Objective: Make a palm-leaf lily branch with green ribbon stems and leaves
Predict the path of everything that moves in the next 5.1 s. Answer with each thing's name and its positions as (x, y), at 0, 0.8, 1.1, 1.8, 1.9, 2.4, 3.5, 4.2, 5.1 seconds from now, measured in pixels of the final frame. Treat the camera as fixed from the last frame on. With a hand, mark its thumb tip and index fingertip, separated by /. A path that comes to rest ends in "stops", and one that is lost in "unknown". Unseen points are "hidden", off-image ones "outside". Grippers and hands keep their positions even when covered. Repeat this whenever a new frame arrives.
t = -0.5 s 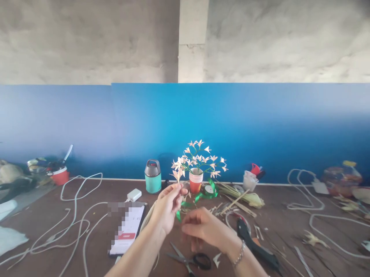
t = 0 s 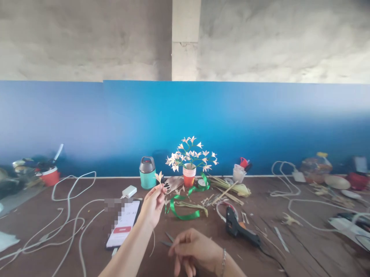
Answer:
pale palm-leaf lily flower on a stem: (160, 178) (173, 193) (176, 196) (177, 196) (177, 195) (174, 194) (177, 197) stops
black hot glue gun: (238, 229) (234, 224) (233, 223) (230, 217) (230, 215) (198, 212) (189, 217) stops
left hand: (163, 187)/(162, 187) (172, 200)/(169, 209) (174, 203)/(173, 209) (174, 204)/(175, 210) (175, 205)/(175, 211) (173, 202)/(172, 210) (175, 206)/(175, 212) stops
right hand: (174, 250)/(170, 257) (224, 218)/(220, 217) (250, 230)/(240, 224) (242, 231)/(233, 217) (237, 228)/(229, 212) (195, 216)/(194, 216) (186, 222)/(182, 220) (188, 225)/(183, 223) (189, 223)/(183, 222)

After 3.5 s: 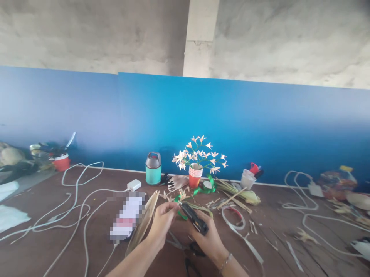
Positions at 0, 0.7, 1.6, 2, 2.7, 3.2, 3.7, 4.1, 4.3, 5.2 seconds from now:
pale palm-leaf lily flower on a stem: (183, 196) (183, 196) (183, 196) (182, 196) (182, 197) (183, 197) (191, 210) (180, 190) (179, 187) (180, 191)
black hot glue gun: (195, 219) (195, 219) (195, 218) (194, 219) (194, 220) (198, 215) (215, 209) (217, 203) (232, 216) (239, 231)
left hand: (181, 206)/(180, 211) (180, 206)/(180, 213) (180, 206)/(180, 213) (180, 205)/(180, 213) (180, 205)/(179, 211) (182, 204)/(180, 211) (183, 214)/(182, 222) (177, 199)/(176, 207) (176, 199)/(176, 205) (177, 201)/(176, 209)
right hand: (191, 223)/(187, 221) (193, 226)/(187, 224) (193, 225)/(188, 223) (191, 224)/(188, 226) (190, 224)/(186, 222) (188, 220)/(189, 226) (206, 218)/(207, 225) (216, 211)/(213, 208) (238, 227)/(231, 217) (187, 217)/(182, 217)

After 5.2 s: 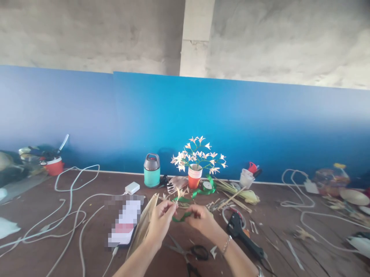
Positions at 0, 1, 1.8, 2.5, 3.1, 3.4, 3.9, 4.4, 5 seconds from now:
pale palm-leaf lily flower on a stem: (180, 194) (188, 202) (189, 202) (189, 202) (189, 203) (185, 197) (190, 204) (190, 205) (185, 197)
green satin ribbon: (184, 216) (198, 217) (200, 216) (199, 216) (199, 215) (197, 209) (192, 205) (194, 203) (198, 202)
left hand: (177, 204)/(176, 213) (181, 212)/(182, 221) (183, 213)/(183, 223) (184, 215)/(185, 223) (183, 216)/(181, 226) (180, 212)/(180, 220) (181, 217)/(182, 225) (182, 219)/(184, 227) (180, 210)/(181, 217)
right hand: (187, 220)/(183, 220) (187, 211)/(189, 216) (188, 208)/(190, 217) (188, 208)/(186, 214) (187, 209)/(186, 213) (190, 210)/(191, 210) (187, 211)/(186, 217) (189, 211)/(189, 221) (191, 209)/(188, 212)

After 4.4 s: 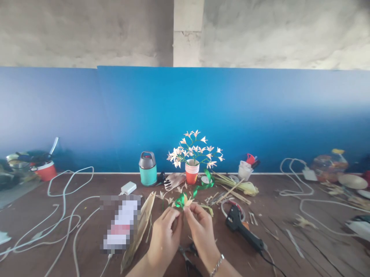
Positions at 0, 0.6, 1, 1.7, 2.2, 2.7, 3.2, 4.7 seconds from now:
pale palm-leaf lily flower on a stem: (187, 202) (181, 193) (184, 192) (192, 196) (192, 196) (192, 194) (191, 196) (182, 177)
green satin ribbon: (180, 202) (182, 202) (187, 205) (191, 217) (194, 228) (190, 224) (192, 228) (195, 213)
left hand: (179, 216)/(181, 224) (176, 207)/(178, 214) (178, 201)/(177, 215) (187, 209)/(186, 216) (187, 205)/(185, 205) (189, 200)/(186, 208) (188, 204)/(184, 208) (181, 182)/(180, 188)
right hand: (185, 208)/(187, 217) (188, 205)/(185, 208) (198, 200)/(196, 209) (191, 205)/(188, 206) (190, 205)/(192, 209) (191, 203)/(190, 203) (191, 205)/(190, 205) (186, 186)/(189, 192)

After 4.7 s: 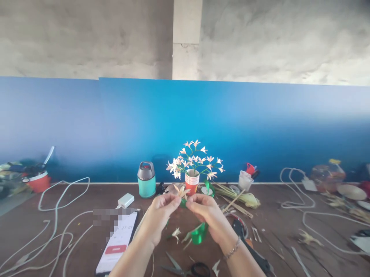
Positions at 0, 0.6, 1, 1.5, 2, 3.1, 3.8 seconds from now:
green satin ribbon: (197, 232) (195, 224) (197, 224) (185, 210) (189, 210) (200, 229) (198, 229)
left hand: (182, 197)/(181, 204) (179, 194)/(181, 200) (179, 193)/(180, 200) (179, 193)/(179, 200) (183, 196)/(181, 200) (183, 200)/(182, 209) (186, 205)/(183, 212)
right hand: (186, 202)/(190, 208) (185, 197)/(187, 204) (187, 198)/(186, 201) (198, 190)/(198, 203) (201, 188)/(199, 200) (190, 201)/(190, 208) (186, 206)/(188, 214)

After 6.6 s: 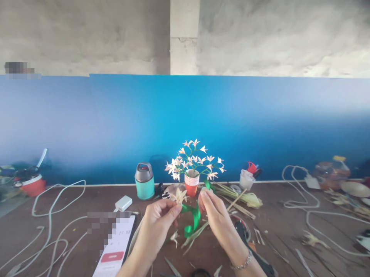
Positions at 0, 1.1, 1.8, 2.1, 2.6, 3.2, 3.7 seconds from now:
pale palm-leaf lily flower on a stem: (179, 197) (182, 198) (182, 199) (183, 197) (185, 195) (187, 200) (189, 196)
green satin ribbon: (194, 218) (199, 231) (200, 239) (198, 239) (196, 236) (196, 242) (195, 233)
left hand: (181, 203)/(180, 212) (183, 206)/(182, 215) (182, 206)/(181, 214) (184, 204)/(184, 209) (187, 208)/(188, 206) (188, 215)/(186, 225) (188, 212)/(186, 214)
right hand: (202, 192)/(204, 209) (186, 206)/(189, 212) (182, 209)/(189, 217) (185, 207)/(185, 212) (187, 206)/(189, 212) (187, 210)/(189, 217) (188, 203)/(190, 209)

